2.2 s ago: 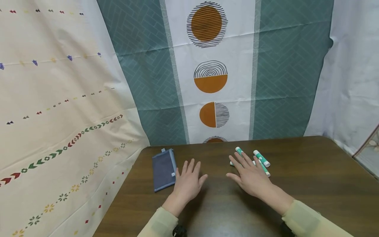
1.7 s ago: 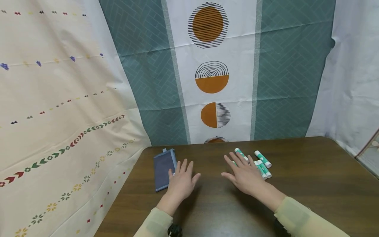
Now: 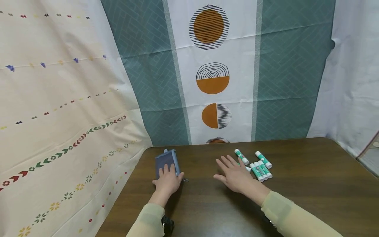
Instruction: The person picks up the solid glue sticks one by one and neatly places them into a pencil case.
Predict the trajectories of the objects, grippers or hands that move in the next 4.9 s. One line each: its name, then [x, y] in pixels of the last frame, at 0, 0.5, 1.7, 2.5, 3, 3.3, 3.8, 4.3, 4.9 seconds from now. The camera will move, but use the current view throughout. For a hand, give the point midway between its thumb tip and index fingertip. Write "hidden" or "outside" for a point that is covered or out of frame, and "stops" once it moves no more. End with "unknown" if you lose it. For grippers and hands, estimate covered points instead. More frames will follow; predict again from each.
blue mesh pencil case: [168, 169] [167, 169] [177, 169] [185, 169] [190, 168] [194, 168] [199, 169] stops
left hand: [176, 170] [175, 171] [185, 172] [193, 174] [198, 175] [202, 176] [207, 179] stops
right hand: [215, 169] [211, 172] [212, 176] [226, 173] [234, 171] [239, 167] [244, 168] [243, 169] [244, 171]

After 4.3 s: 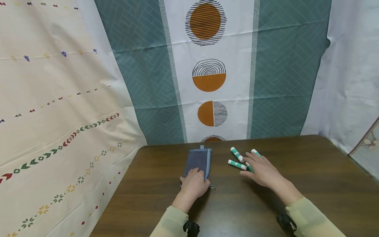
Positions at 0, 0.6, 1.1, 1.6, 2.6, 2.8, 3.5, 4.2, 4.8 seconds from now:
green and white glue stick: [237, 165] [237, 165] [237, 165] [237, 165] [237, 165] [237, 165] [236, 167] [236, 161] [231, 160]

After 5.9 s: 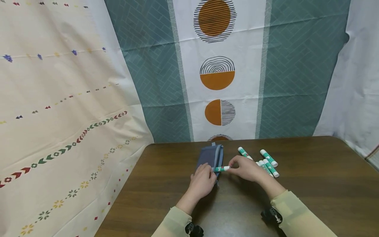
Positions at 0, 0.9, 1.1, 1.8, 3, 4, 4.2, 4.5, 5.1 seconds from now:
right hand: [227, 170] [221, 172] [221, 173] [219, 174] [220, 174] [231, 163] [235, 160] [240, 155] [256, 161]

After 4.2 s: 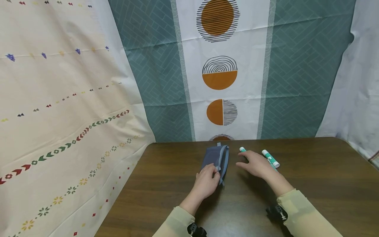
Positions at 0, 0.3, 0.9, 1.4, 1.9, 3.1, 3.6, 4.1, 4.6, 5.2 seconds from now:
green and white glue stick: [263, 171] [263, 171] [263, 171] [263, 171] [263, 171] [258, 172] [258, 172] [257, 170] [255, 165] [252, 161]
right hand: [236, 160] [242, 155] [258, 161] [262, 172] [263, 177] [261, 181] [262, 181] [263, 177] [263, 170] [259, 166]

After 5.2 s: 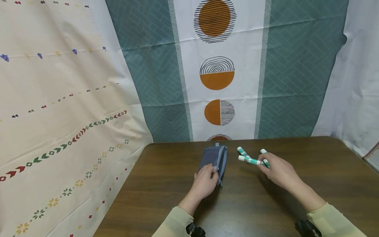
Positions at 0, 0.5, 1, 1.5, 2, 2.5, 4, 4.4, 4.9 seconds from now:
green and white glue stick: [249, 160] [240, 158] [232, 158] [224, 160] [221, 164] [220, 167] [217, 171] stops
right hand: [257, 165] [247, 162] [238, 161] [231, 162] [226, 165] [225, 169] [220, 172] stops

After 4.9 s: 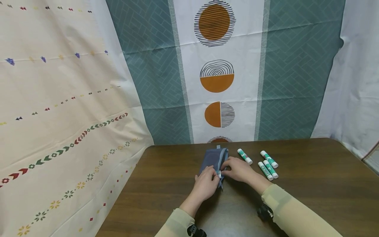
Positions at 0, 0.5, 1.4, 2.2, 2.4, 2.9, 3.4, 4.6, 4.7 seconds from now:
right hand: [220, 173] [227, 165] [244, 157] [246, 164] [247, 165] [248, 164] [248, 160] [245, 161] [244, 161]

